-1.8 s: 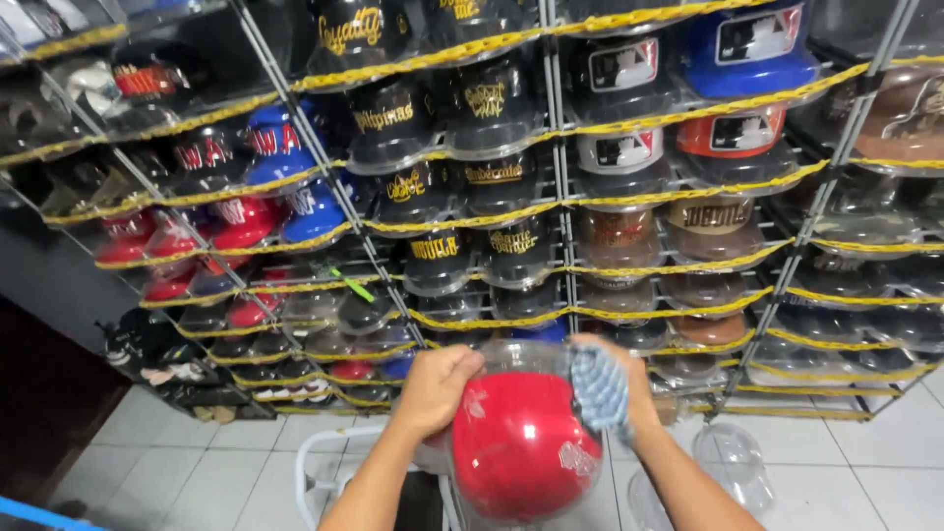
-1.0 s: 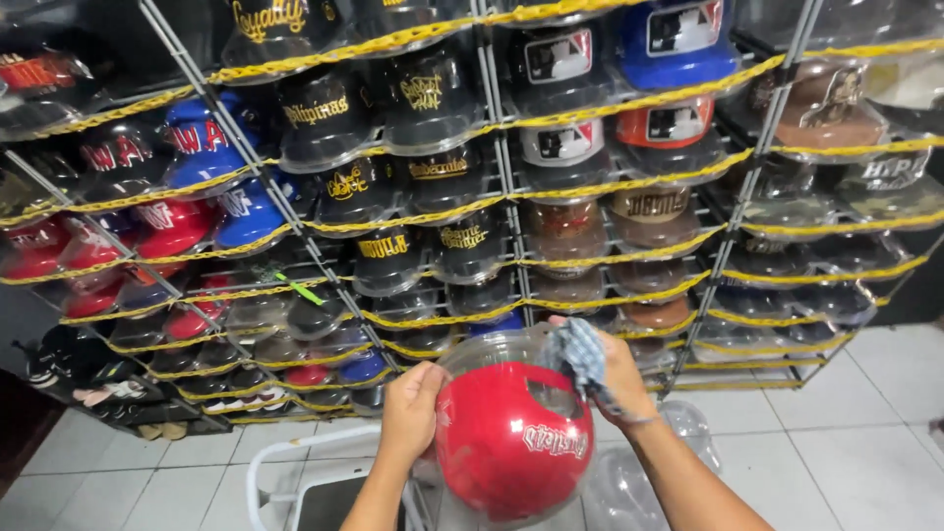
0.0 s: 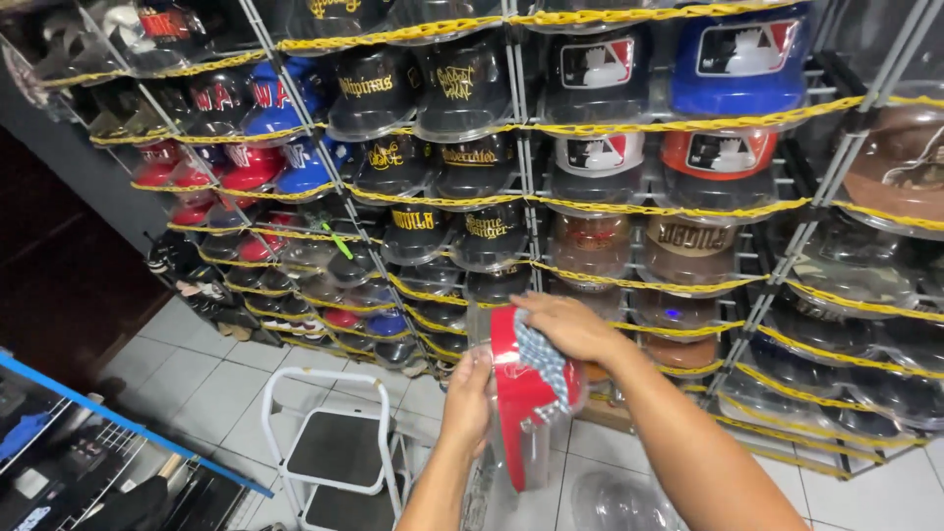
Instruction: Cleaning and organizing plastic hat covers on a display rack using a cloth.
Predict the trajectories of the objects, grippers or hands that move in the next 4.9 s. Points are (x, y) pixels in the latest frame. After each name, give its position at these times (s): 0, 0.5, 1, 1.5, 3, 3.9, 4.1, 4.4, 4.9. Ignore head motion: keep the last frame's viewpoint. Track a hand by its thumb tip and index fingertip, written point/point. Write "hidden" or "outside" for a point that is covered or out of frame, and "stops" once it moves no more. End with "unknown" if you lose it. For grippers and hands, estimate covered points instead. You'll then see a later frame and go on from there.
red cap in clear plastic cover: (528, 386) (474, 380) (447, 349) (460, 365) (492, 333) (470, 328) (482, 340) (515, 348) (476, 321)
blue checkered cloth: (540, 361) (522, 359) (483, 394) (474, 326) (473, 296) (525, 389) (536, 431) (581, 425) (511, 428)
left hand: (489, 355)/(497, 345) (449, 364)/(466, 354) (401, 347)/(418, 332) (423, 350)/(443, 341) (438, 333)/(457, 325) (401, 331)/(426, 310) (401, 335)/(428, 312) (430, 330)/(454, 313) (434, 363)/(449, 340)
right hand: (524, 309)/(511, 296) (473, 377)/(464, 338) (457, 447)/(448, 407) (444, 294)/(463, 264) (452, 355)/(446, 322) (509, 433)/(513, 393) (541, 390)/(541, 369) (539, 376)/(538, 358) (528, 388)/(534, 357)

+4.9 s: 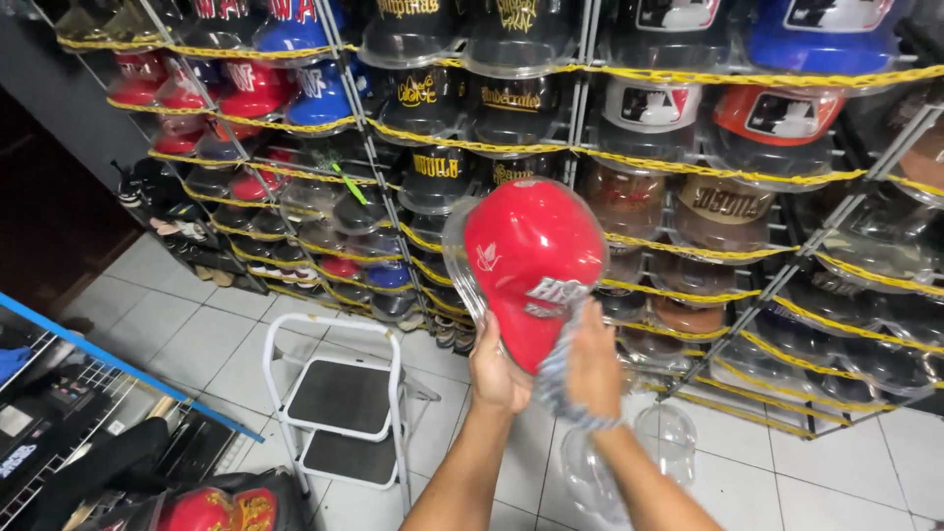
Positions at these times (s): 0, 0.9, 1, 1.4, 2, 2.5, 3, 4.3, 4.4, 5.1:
red cap in clear plastic cover: (529, 268) (484, 273) (475, 269) (492, 297) (510, 324) (506, 312) (507, 310) (521, 334) (496, 314) (520, 358)
blue checkered cloth: (558, 376) (577, 326) (549, 327) (576, 317) (580, 347) (550, 343) (523, 267) (556, 254) (541, 266) (575, 301)
left hand: (490, 308)/(501, 286) (437, 323)/(467, 288) (434, 322)/(469, 289) (432, 335)/(468, 309) (462, 351)/(497, 334) (524, 372)/(512, 327) (511, 379)/(514, 339) (508, 372)/(511, 316) (496, 335)/(492, 295) (484, 373)/(500, 323)
right hand: (577, 338)/(583, 308) (549, 354)/(578, 325) (500, 382)/(538, 335) (597, 281)/(560, 294) (636, 293)/(558, 287) (561, 338)/(569, 287) (476, 348)/(456, 284) (549, 279)/(542, 236) (497, 346)/(485, 271) (589, 263)/(544, 264)

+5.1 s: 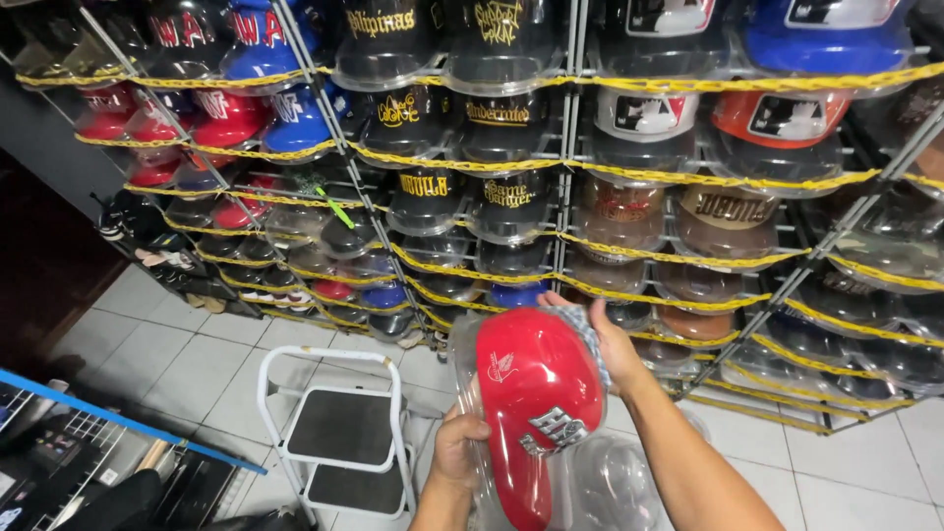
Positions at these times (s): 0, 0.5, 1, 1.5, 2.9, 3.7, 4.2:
red cap in clear plastic cover: (528, 406) (537, 395) (526, 328) (528, 323) (591, 319) (584, 350) (567, 345)
blue checkered cloth: (583, 336) (589, 346) (594, 354) (601, 365) (662, 377) (689, 342) (606, 334)
left hand: (489, 430)/(503, 368) (476, 397)/(485, 378) (537, 425)/(542, 407) (470, 404)/(511, 350) (564, 399)/(598, 389) (519, 377)/(548, 345) (521, 381)/(550, 348)
right hand: (595, 297)/(545, 296) (606, 333)/(586, 345) (606, 335)/(599, 332) (618, 331)/(610, 323) (711, 333)/(643, 305) (686, 303)/(676, 301) (576, 403)/(566, 345)

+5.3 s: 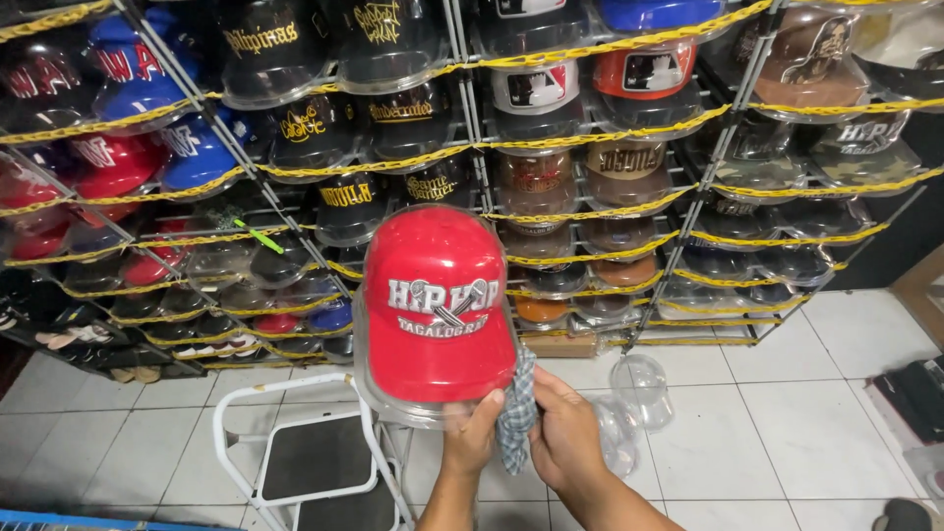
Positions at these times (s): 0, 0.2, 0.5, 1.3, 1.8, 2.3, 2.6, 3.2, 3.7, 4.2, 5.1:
red cap in clear plastic cover: (437, 313) (447, 311) (462, 310) (452, 312) (467, 327) (449, 322) (439, 341) (441, 343) (448, 332) (462, 343) (436, 340)
blue checkered cloth: (516, 410) (523, 404) (540, 338) (546, 333) (555, 369) (571, 266) (525, 304) (526, 352) (515, 339) (571, 297) (500, 308)
left hand: (502, 390)/(499, 365) (497, 401)/(490, 373) (511, 403)/(508, 377) (369, 395)/(394, 342) (404, 377)/(446, 332) (432, 367)/(417, 332) (433, 365)/(420, 336) (446, 370)/(425, 349) (444, 359)/(428, 340) (434, 361)/(429, 338) (428, 358)/(418, 342)
right hand: (522, 381)/(515, 362) (526, 369)/(521, 361) (525, 324)/(527, 337) (539, 301)/(531, 284) (554, 324)/(553, 311) (594, 274)/(586, 248) (512, 356)/(499, 315) (542, 359)/(528, 330) (547, 354)/(527, 332) (567, 345)/(549, 305) (510, 342)/(496, 338)

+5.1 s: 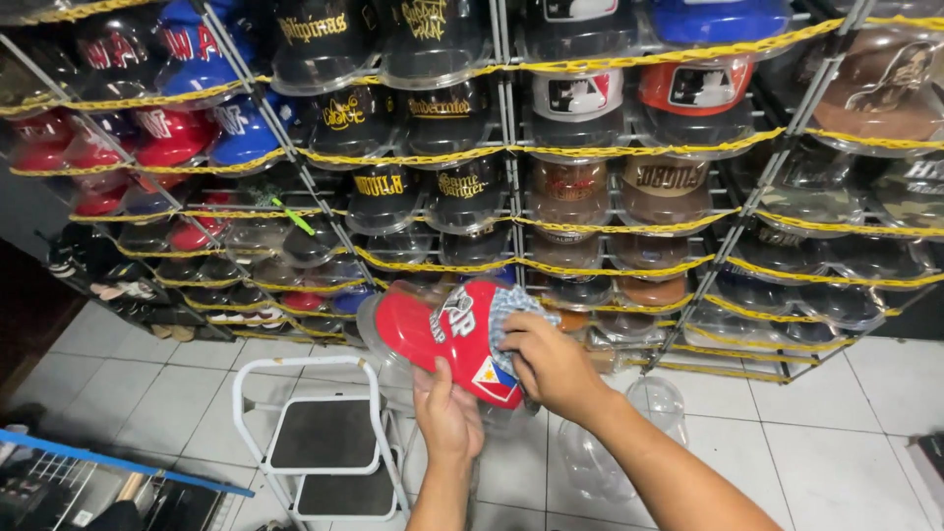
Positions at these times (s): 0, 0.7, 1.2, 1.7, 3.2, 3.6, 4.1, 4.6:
red cap in clear plastic cover: (447, 339) (464, 336) (465, 319) (499, 343) (469, 285) (444, 298) (433, 306) (436, 321)
blue checkered cloth: (513, 314) (535, 353) (554, 310) (617, 372) (547, 357) (514, 390) (532, 390) (575, 373)
left hand: (437, 355)/(430, 338) (453, 353)/(442, 339) (460, 346)/(449, 327) (449, 357)/(453, 329) (438, 339)/(448, 305) (478, 375)/(438, 324) (493, 390)/(467, 342) (456, 394)/(426, 349)
right hand: (519, 350)/(506, 344) (539, 352)/(532, 345) (517, 402)/(524, 337) (572, 273)/(537, 297) (556, 349)/(563, 339) (530, 392)/(521, 372) (529, 353)/(526, 355) (589, 365)/(586, 376)

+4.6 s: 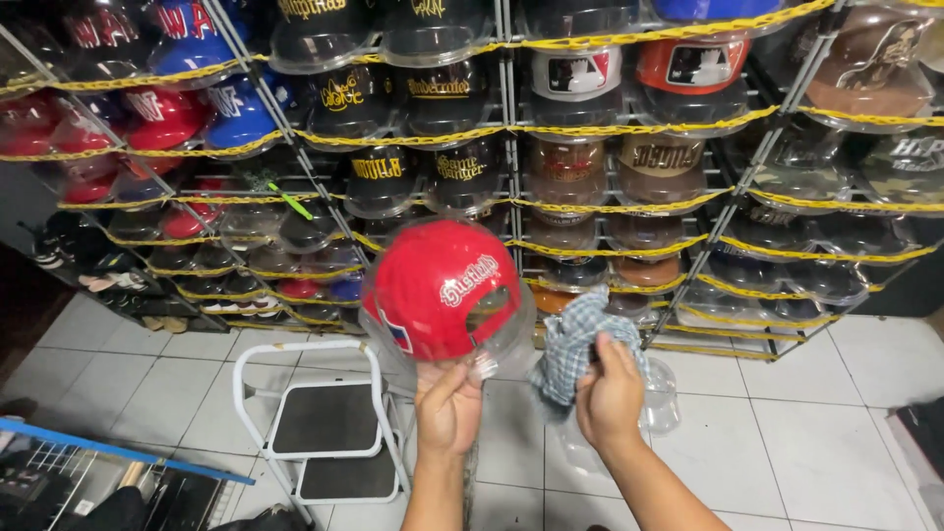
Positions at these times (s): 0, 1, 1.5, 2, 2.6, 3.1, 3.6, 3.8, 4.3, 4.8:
red cap in clear plastic cover: (445, 295) (510, 328) (514, 333) (470, 338) (468, 326) (465, 323) (483, 312) (497, 309) (531, 308) (525, 342)
blue checkered cloth: (580, 345) (525, 370) (545, 391) (604, 327) (504, 362) (521, 325) (558, 313) (568, 311) (530, 329) (588, 319)
left hand: (466, 365)/(435, 323) (483, 346)/(479, 327) (487, 344)/(491, 332) (438, 344)/(449, 319) (442, 349)/(440, 328) (447, 340)/(441, 303) (464, 324)/(456, 292) (473, 321)/(467, 291) (500, 332)/(502, 302) (475, 349)/(476, 321)
right hand: (594, 338)/(591, 348) (538, 370)/(541, 387) (541, 393)/(540, 394) (605, 334)/(608, 344) (501, 383)/(518, 331) (506, 341)/(525, 298) (556, 314)/(559, 287) (568, 309)/(574, 290) (558, 351)/(532, 332) (601, 262)/(546, 275)

